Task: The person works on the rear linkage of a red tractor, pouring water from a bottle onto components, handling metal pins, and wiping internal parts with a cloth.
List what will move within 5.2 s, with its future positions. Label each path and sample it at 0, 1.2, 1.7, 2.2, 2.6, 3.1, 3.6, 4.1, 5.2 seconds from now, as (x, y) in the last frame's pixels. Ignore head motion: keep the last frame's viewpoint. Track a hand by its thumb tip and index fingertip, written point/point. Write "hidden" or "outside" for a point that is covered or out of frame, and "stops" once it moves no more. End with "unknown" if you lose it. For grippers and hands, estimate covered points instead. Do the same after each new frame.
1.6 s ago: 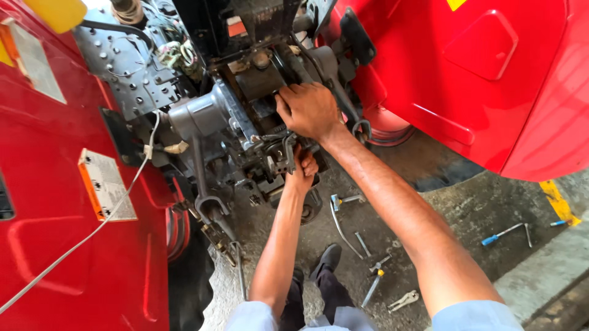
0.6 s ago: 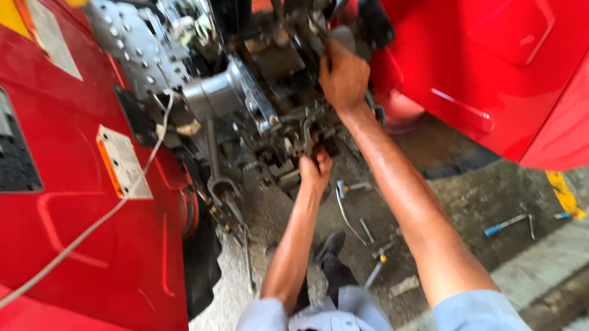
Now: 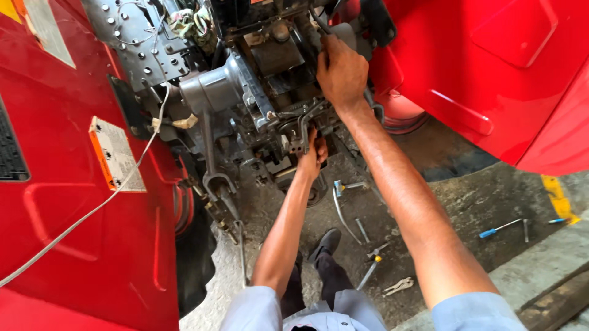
small brown piece of emery cloth: hidden hidden (328, 164) (371, 136) (355, 122) (350, 118) (351, 121) (363, 132) hidden
left hand: (311, 127)/(318, 141) (299, 146)/(310, 148) (318, 169)/(326, 174) (370, 153)/(367, 135) (363, 96)/(370, 66) (360, 103)/(367, 70) (357, 102)/(365, 72) (353, 98)/(362, 69) (357, 96)/(360, 67)
right hand: (325, 49)/(323, 40) (323, 50)/(321, 43) (338, 61)/(340, 52) (370, 141)/(367, 136) (349, 128)/(343, 123) (346, 126)/(347, 129) (348, 128)/(346, 128) (363, 126)/(353, 122) (337, 113)/(339, 111)

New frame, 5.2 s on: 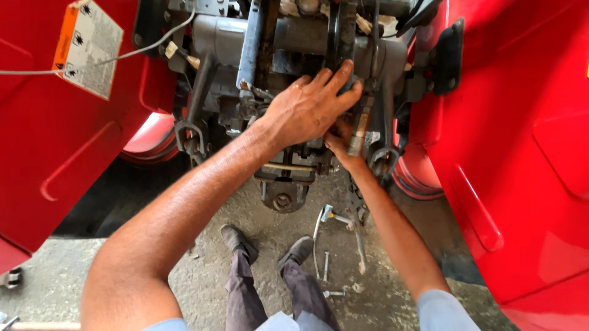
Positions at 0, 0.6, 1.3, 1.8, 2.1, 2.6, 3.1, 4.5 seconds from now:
small brown piece of emery cloth: hidden (357, 186) (360, 263) (344, 260) (306, 245) (192, 178) (217, 173) hidden
left hand: (337, 117)/(356, 84) (351, 128)/(360, 101) (335, 252)/(347, 261) (318, 248)/(334, 257) (292, 252)/(297, 240) (192, 196)/(202, 180) (208, 179)/(213, 172) (281, 149)/(282, 156)
right hand: (322, 131)/(326, 131) (361, 189)/(358, 185) (380, 271)/(373, 260) (372, 268)/(364, 258) (329, 247)/(328, 241) (202, 211)/(192, 205) (263, 215)/(260, 206) (270, 55)/(261, 41)

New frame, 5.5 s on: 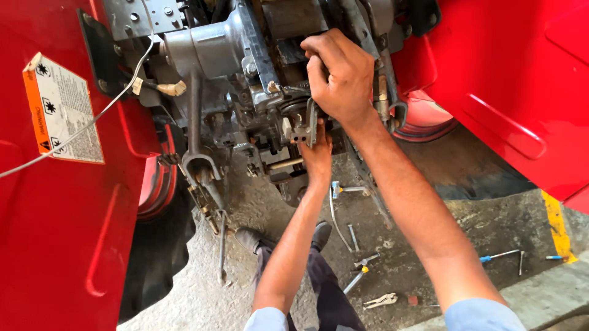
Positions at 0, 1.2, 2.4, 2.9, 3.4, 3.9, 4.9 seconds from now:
left hand: (322, 123)/(320, 124) (323, 122)/(326, 123) (323, 123)/(325, 120) (314, 112)/(315, 117) (311, 120)/(315, 125) (309, 124)/(312, 124) (310, 128)/(314, 128)
right hand: (316, 54)/(308, 46) (314, 57)/(306, 51) (309, 63)/(302, 55) (295, 59)/(297, 59) (288, 58)/(290, 57) (289, 54)/(291, 52) (287, 53)/(289, 51)

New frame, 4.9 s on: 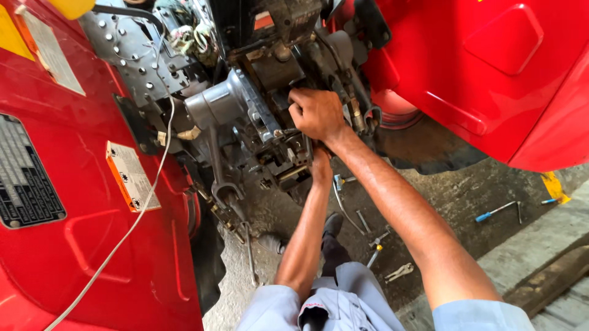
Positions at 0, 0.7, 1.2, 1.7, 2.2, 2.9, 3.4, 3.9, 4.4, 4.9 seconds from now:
left hand: (316, 142)/(319, 142) (316, 142)/(321, 145) (314, 144)/(318, 146) (311, 130)/(315, 132) (305, 128)/(308, 129) (302, 124)/(305, 124) (295, 143)/(299, 143) (300, 142)/(303, 140) (303, 134)/(302, 131) (302, 142)/(300, 134)
right hand: (293, 104)/(294, 102) (294, 104)/(295, 103) (294, 103)/(296, 101) (291, 99)/(295, 98) (284, 103)/(287, 101) (287, 102)/(290, 100) (277, 104)/(282, 104) (277, 110)/(282, 110) stops

